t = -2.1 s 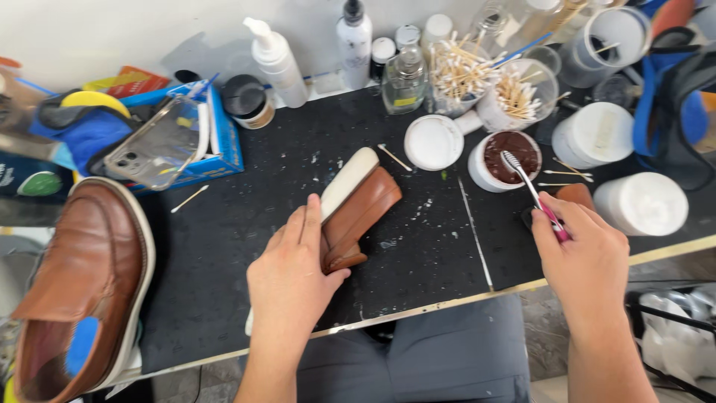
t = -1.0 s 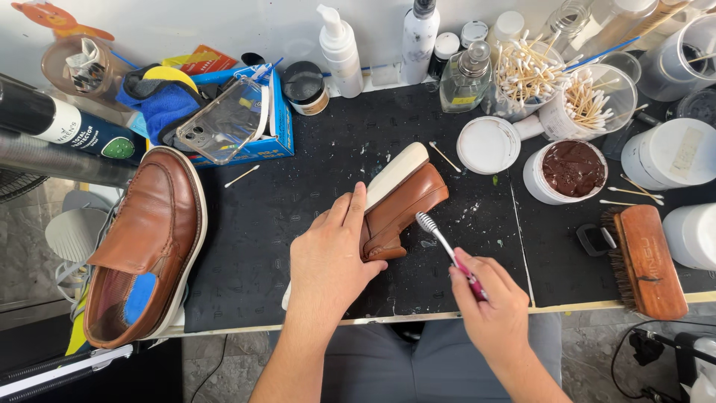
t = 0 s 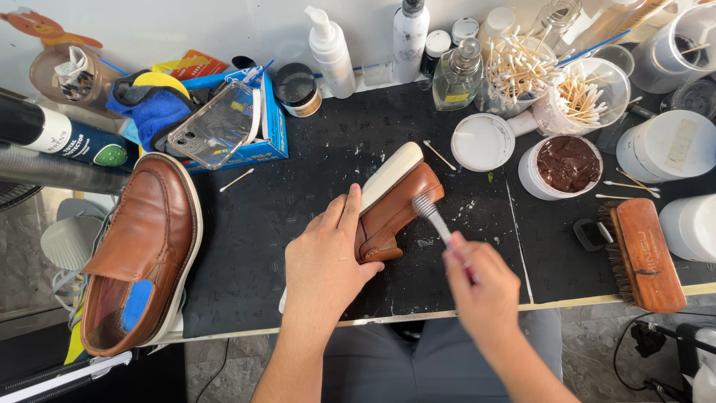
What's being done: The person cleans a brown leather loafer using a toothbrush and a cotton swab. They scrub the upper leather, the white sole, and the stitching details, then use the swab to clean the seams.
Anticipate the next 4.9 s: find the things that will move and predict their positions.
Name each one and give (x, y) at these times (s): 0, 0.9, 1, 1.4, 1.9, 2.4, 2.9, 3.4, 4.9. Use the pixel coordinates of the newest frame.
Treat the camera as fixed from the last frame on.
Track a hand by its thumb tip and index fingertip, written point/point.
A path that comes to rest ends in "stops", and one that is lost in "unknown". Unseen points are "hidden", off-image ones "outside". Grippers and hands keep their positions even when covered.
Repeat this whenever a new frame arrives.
pink and white toothbrush: (446, 237) (408, 268) (428, 254) (453, 243) (428, 256) (453, 239) (410, 275) (438, 230) (463, 229)
right hand: (443, 259)/(447, 243) (422, 278)/(423, 258) (429, 271)/(430, 262) (447, 266)/(451, 248) (442, 266)/(444, 258) (447, 263)/(452, 247) (424, 286)/(423, 267) (451, 244)/(438, 227) (464, 252)/(467, 240)

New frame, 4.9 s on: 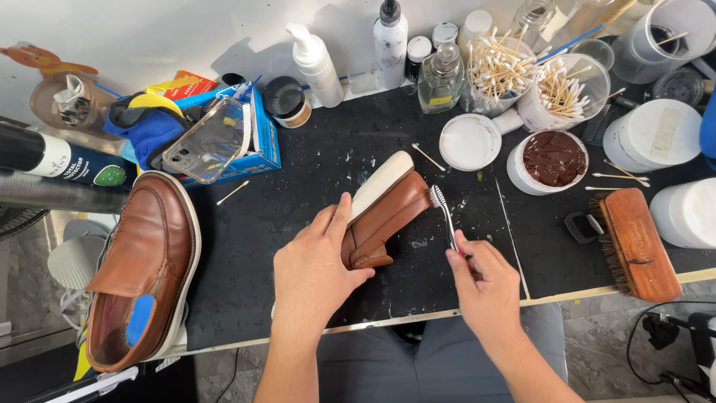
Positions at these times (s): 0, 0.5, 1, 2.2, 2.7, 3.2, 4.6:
brown leather loafer with white sole: (356, 235) (339, 242) (355, 249) (336, 287) (317, 300) (316, 298) (322, 301)
pink and white toothbrush: (451, 232) (573, 210) (602, 192) (462, 257) (412, 266) (410, 253) (397, 267)
left hand: (373, 279)/(346, 191) (351, 294)/(334, 202) (367, 296)/(345, 205) (377, 205)/(386, 185) (337, 211)/(352, 194) stops
right hand: (453, 254)/(456, 242) (571, 227)/(582, 214) (604, 205)/(616, 204) (471, 273)/(466, 257) (417, 281)/(415, 263) (410, 274)/(411, 259) (402, 281)/(405, 268)

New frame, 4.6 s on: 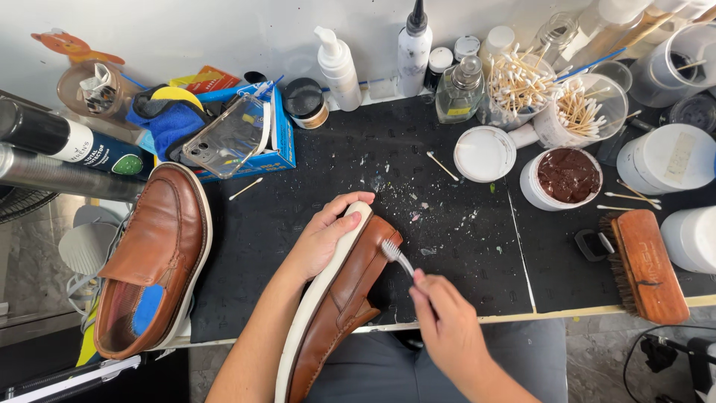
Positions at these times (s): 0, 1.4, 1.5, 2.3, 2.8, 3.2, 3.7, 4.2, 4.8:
brown leather loafer with white sole: (335, 302) (333, 303) (336, 312) (384, 383) (387, 378) (383, 368) (383, 371) (385, 370) (416, 359)
pink and white toothbrush: (413, 274) (426, 258) (438, 263) (453, 318) (459, 327) (458, 336) (450, 353) (464, 340) (639, 199)
left hand: (359, 215)/(373, 199) (354, 213)/(369, 200) (347, 219)/(360, 206) (354, 344)/(354, 313) (362, 345)/(373, 296) (357, 337)/(367, 293) (359, 340)/(367, 296) (357, 336)/(366, 292) (401, 334)/(394, 272)
right hand: (418, 289)/(421, 275) (428, 278)/(431, 268) (443, 277)/(442, 260) (457, 331)/(461, 322) (458, 332)/(463, 328) (460, 344)/(465, 338) (451, 348)/(456, 346) (473, 337)/(480, 342) (644, 217)/(649, 208)

